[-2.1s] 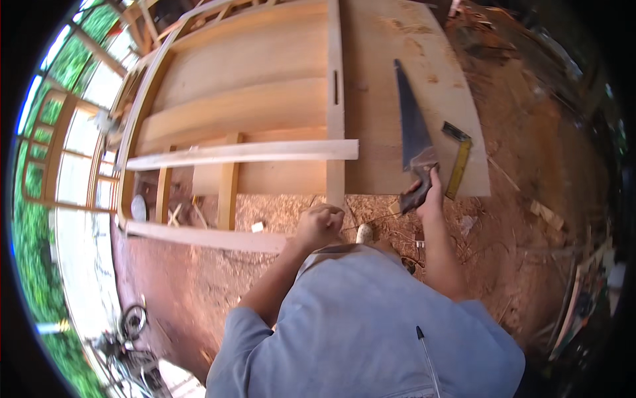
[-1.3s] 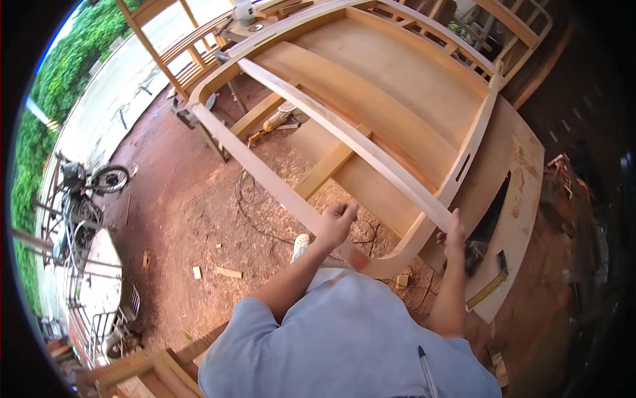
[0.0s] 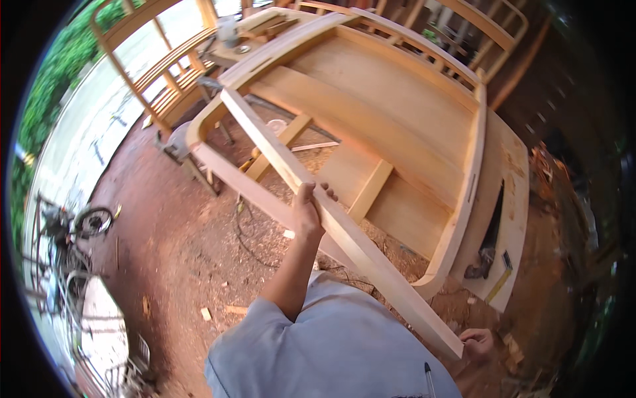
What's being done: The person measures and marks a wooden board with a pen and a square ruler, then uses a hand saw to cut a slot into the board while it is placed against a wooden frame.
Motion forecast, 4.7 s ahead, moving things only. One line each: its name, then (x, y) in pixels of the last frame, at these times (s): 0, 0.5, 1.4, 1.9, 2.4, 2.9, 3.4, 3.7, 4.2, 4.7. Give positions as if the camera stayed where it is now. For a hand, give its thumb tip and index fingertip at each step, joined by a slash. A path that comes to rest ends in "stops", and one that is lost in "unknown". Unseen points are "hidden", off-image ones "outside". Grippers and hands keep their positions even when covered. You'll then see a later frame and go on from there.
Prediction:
long pale wooden board: (320, 206) (263, 201) (194, 241) (120, 120) (339, 167) (373, 143) (379, 148) (377, 149) (399, 166) (321, 153)
clear ballpoint pen: (429, 380) (429, 380) (429, 380) (429, 380) (474, 291) (489, 236) (508, 260) (501, 254) (512, 284) (449, 254)
left hand: (311, 183)/(323, 183) (268, 205)/(263, 194) (170, 240)/(177, 213) (179, 140)/(168, 126) (350, 178)/(353, 165) (372, 153)/(378, 147) (371, 157)/(369, 164) (393, 157)/(390, 165) (350, 131)/(353, 135) (309, 85)/(318, 90)
right hand: (465, 340)/(459, 341) (433, 287)/(430, 292) (391, 296)/(387, 299) (489, 346)/(489, 321) outside (507, 275)/(488, 267) (510, 253)/(508, 250) (497, 239)/(491, 245) (507, 264)/(489, 255) (477, 254)/(472, 231)

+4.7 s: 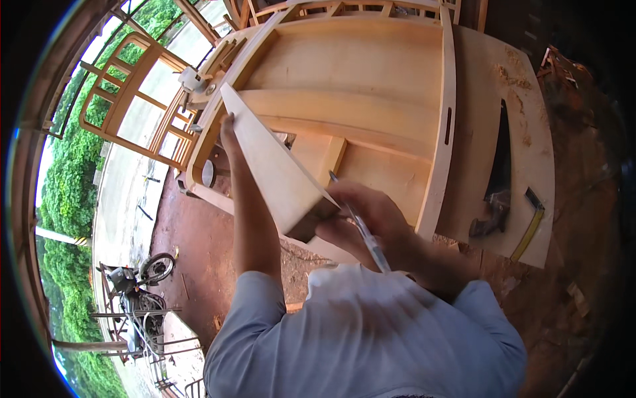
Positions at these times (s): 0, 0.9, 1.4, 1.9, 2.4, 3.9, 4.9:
long pale wooden board: (266, 159) (280, 121) (310, 117) (316, 132) (346, 117) (338, 112) (339, 123)
clear ballpoint pen: (362, 225) (387, 182) (430, 186) (438, 212) (499, 183) (495, 163) hidden
left hand: (230, 115)/(242, 113) (256, 114)/(275, 102) (260, 103)/(296, 90) (296, 121)/(299, 121) (317, 103)/(325, 103) (328, 107)/(325, 110) (343, 115)/(340, 122)
right hand: (319, 228)/(311, 202) (326, 168)/(318, 156) (403, 160)/(369, 155) (416, 201)/(416, 198) (488, 166)/(483, 174) (489, 150)/(501, 147) (486, 158)/(486, 160)

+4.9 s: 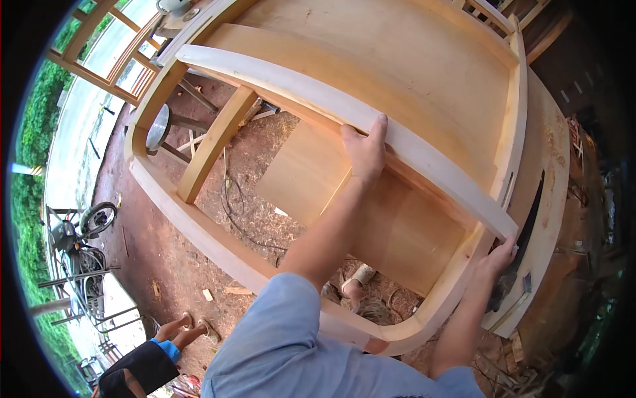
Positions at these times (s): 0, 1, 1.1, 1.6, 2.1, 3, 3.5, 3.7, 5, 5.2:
long pale wooden board: (358, 114) (371, 125) (371, 125) (370, 125) (371, 122) (374, 134) (372, 137) (365, 136) stops
clear ballpoint pen: hidden (517, 249) (517, 249) (516, 248) (517, 247) (512, 253) (510, 259) stops
left hand: (380, 115)/(364, 118) (366, 112)/(355, 111) (366, 112)/(355, 111) (366, 110)/(354, 111) (367, 110)/(355, 110) (337, 110)/(340, 104) (324, 104)/(336, 101) (329, 107)/(340, 106) stops
right hand: (511, 232)/(508, 230) (509, 235)/(506, 233) (509, 235)/(505, 232) (509, 233)/(505, 229) (509, 233)/(505, 229) (504, 240)/(502, 240) (503, 244)/(501, 244) stops

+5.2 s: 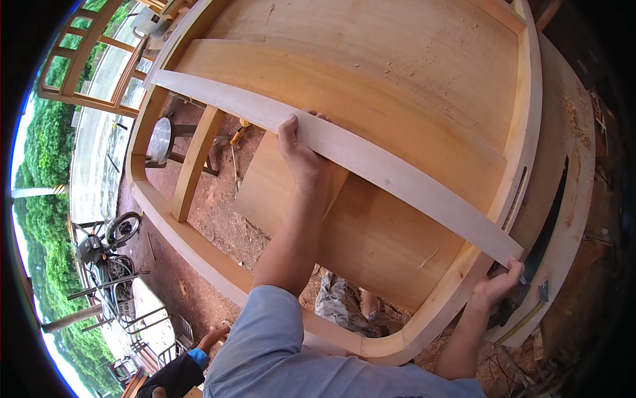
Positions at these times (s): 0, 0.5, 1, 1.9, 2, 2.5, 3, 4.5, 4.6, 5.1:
long pale wooden board: (328, 140) (329, 142) (366, 159) (409, 189) (414, 190) (429, 198) (435, 202) stops
clear ballpoint pen: (522, 279) (520, 278) (512, 272) (509, 279) (508, 279) (451, 333) (507, 320) (470, 297) stops
left hand: (289, 119)/(306, 112) (287, 119)/(304, 113) (288, 118)/(311, 106) (444, 216)/(452, 208) (438, 214)/(446, 205) (437, 213)/(448, 206) (430, 208)/(444, 201) (432, 204)/(441, 196) (432, 205)/(441, 198) (427, 204)/(439, 191)
right hand: (515, 258)/(512, 257) (515, 258)/(512, 256) (507, 250)/(508, 246) (505, 258)/(506, 255) (505, 257)/(505, 254) (463, 311)/(466, 302) (514, 311)/(520, 286) (468, 269)/(477, 277) stops

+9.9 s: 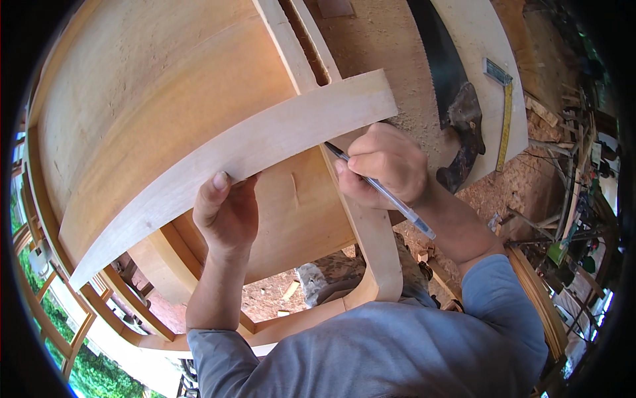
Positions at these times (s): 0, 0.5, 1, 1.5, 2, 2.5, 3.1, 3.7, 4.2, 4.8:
long pale wooden board: (216, 162) (214, 163) (210, 169) (204, 178) (163, 223) (185, 201) (204, 196) (227, 214) stops
clear ballpoint pen: (380, 190) (466, 169) (422, 143) (406, 146) (397, 121) (470, 122) (455, 192) (426, 266) (473, 239) (489, 219)
yellow square ruler with dark handle: (507, 115) (507, 115) (507, 115) (507, 115) (507, 115) (507, 115) (502, 113) (409, 178) (394, 182) (399, 191)
left hand: (208, 180)/(222, 142) (208, 180)/(221, 139) (208, 176)/(224, 139) (218, 173)/(231, 153) (181, 193)/(149, 178) (228, 182)/(196, 171) (238, 190)/(226, 161) (342, 116)/(324, 74) (341, 139)/(340, 113) (343, 146)/(336, 134)
right hand: (341, 162)/(355, 166) (460, 141)/(448, 111) (390, 103)/(391, 86) (381, 104)/(381, 89) (377, 89)/(378, 82) (467, 95)/(462, 93) (493, 151)/(490, 154) (424, 244)/(419, 243) (454, 222)/(444, 219) (476, 206)/(475, 181)

